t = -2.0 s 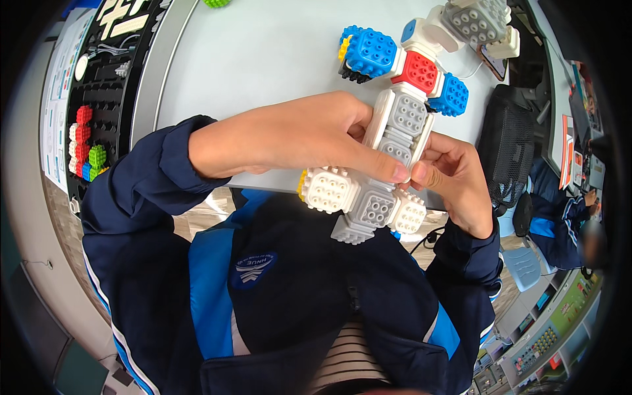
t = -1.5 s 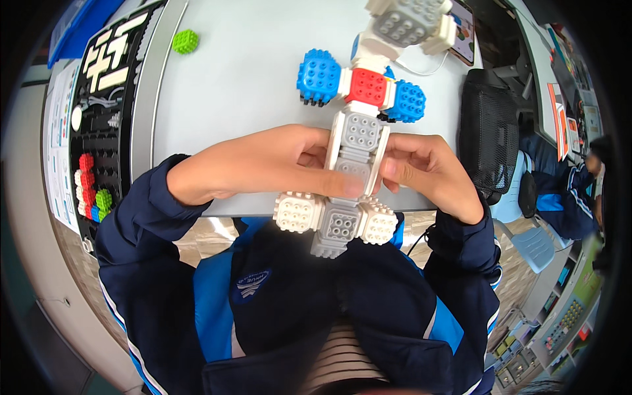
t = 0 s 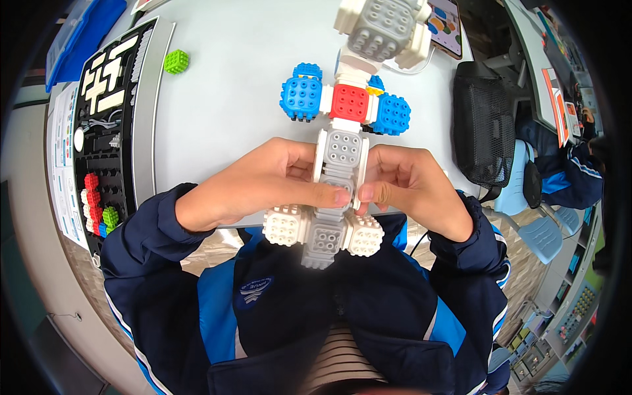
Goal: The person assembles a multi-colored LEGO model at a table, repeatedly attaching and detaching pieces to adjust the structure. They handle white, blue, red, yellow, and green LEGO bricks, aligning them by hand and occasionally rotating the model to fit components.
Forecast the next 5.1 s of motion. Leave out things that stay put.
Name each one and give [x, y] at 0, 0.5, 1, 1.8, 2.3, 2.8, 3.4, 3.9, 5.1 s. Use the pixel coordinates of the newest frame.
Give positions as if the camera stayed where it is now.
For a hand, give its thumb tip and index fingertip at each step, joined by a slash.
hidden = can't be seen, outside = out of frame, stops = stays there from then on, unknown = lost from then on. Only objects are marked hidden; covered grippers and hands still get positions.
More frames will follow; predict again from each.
multi-colored block robot dog model: [343, 150] [346, 141] [343, 128] [362, 96] [371, 95] [372, 95] [370, 96] [375, 91] [368, 94]
long white flat plate: hidden hidden [413, 176] [373, 79] [378, 83] [378, 85] [373, 87] [377, 94] [368, 98]
left hand: [351, 200]/[355, 183] [353, 189]/[356, 169] [356, 160]/[359, 149] [345, 101]/[386, 101] [349, 101]/[386, 86] [350, 100]/[385, 85] [351, 103]/[384, 85] [363, 123]/[391, 94] [361, 130]/[388, 103]
right hand: [358, 195]/[353, 187] [363, 181]/[353, 171] [416, 188]/[413, 159] [360, 82]/[383, 65] [357, 85]/[374, 58] [354, 86]/[371, 63] [349, 87]/[363, 70] [399, 121]/[383, 84] [393, 153]/[361, 94]

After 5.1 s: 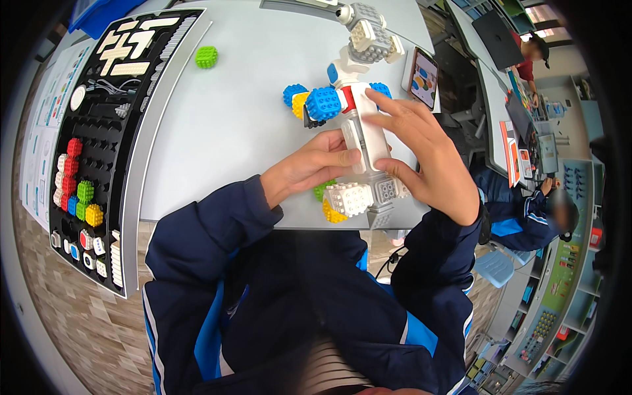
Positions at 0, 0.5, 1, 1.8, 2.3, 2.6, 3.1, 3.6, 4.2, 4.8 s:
multi-colored block robot dog model: [363, 126] [364, 129] [364, 130] [358, 127] [332, 109] [349, 111] [313, 88] [278, 46] [291, 29] [286, 29]
long white flat plate: [370, 126] [370, 130] [370, 132] [362, 127] [332, 109] [349, 113] [309, 87] [275, 39] [291, 22] [283, 23]
left hand: [359, 150]/[376, 136] [362, 154]/[376, 139] [363, 156]/[376, 141] [348, 131]/[375, 126] [309, 100]/[328, 112] [309, 202]/[293, 140] [255, 176]/[271, 157] [181, 77]/[210, 44] [214, 26]/[239, 1] [301, 90]/[281, 63]
right hand: [384, 168]/[373, 120] [391, 170]/[360, 106] [390, 162]/[359, 107] [416, 151]/[411, 125] [393, 160]/[389, 142] [388, 206]/[389, 190] [406, 380]/[399, 385] outside outside outside

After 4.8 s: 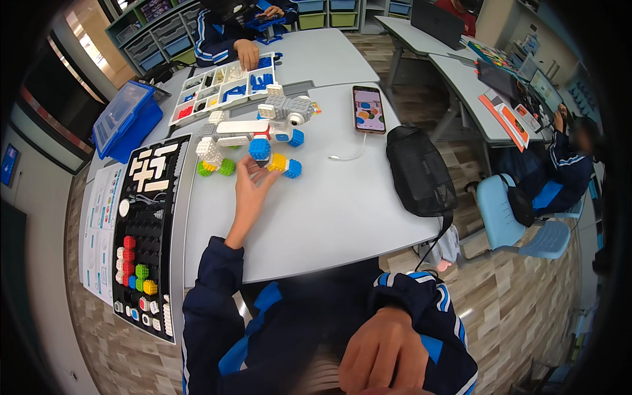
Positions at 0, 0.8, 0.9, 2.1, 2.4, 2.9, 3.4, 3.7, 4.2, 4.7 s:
multi-colored block robot dog model: [247, 130] [250, 133] [250, 133] [256, 136] [250, 144] [241, 121] [255, 99] stops
long white flat plate: [243, 126] [245, 129] [245, 129] [252, 131] [242, 133] [238, 113] [252, 94] stops
small yellow candy packet: [316, 107] [316, 107] [316, 107] [316, 107] [316, 107] [316, 107] [316, 107] [311, 116] [301, 132] [285, 177]
left hand: [274, 170]/[255, 156] [278, 176]/[266, 162] [278, 176]/[266, 162] [281, 185]/[282, 167] [257, 194]/[256, 169] [234, 160]/[235, 153] [233, 130]/[233, 119] [233, 124]/[232, 114] [229, 140]/[221, 132] [218, 171]/[208, 157]
right hand: outside [367, 123]/[375, 96] [367, 124]/[375, 98] [355, 102]/[349, 103] [327, 140]/[322, 140] [301, 155]/[298, 155] [305, 139]/[302, 137] [307, 120]/[309, 109] [308, 140]/[303, 136] [300, 177]/[286, 170]

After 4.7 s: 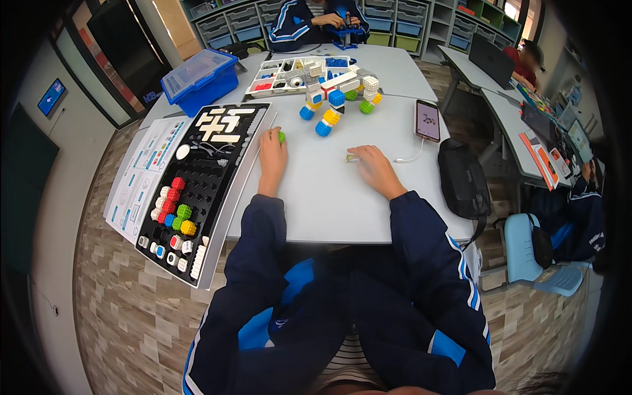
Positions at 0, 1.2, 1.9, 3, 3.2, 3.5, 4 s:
green studded cube: [279, 137] [294, 157] [198, 209] [186, 204] [191, 196] stops
small yellow candy packet: [352, 157] [353, 166] [341, 188] stops
left hand: [284, 143]/[279, 129] [300, 166]/[296, 146] [205, 213]/[194, 199] [190, 213]/[179, 198] [186, 191]/[166, 176] [325, 140]/[294, 103] [338, 128]/[316, 100]
right hand: [362, 163]/[352, 153] [361, 173]/[356, 155] [413, 136]/[411, 131] [408, 149]/[409, 139] stops

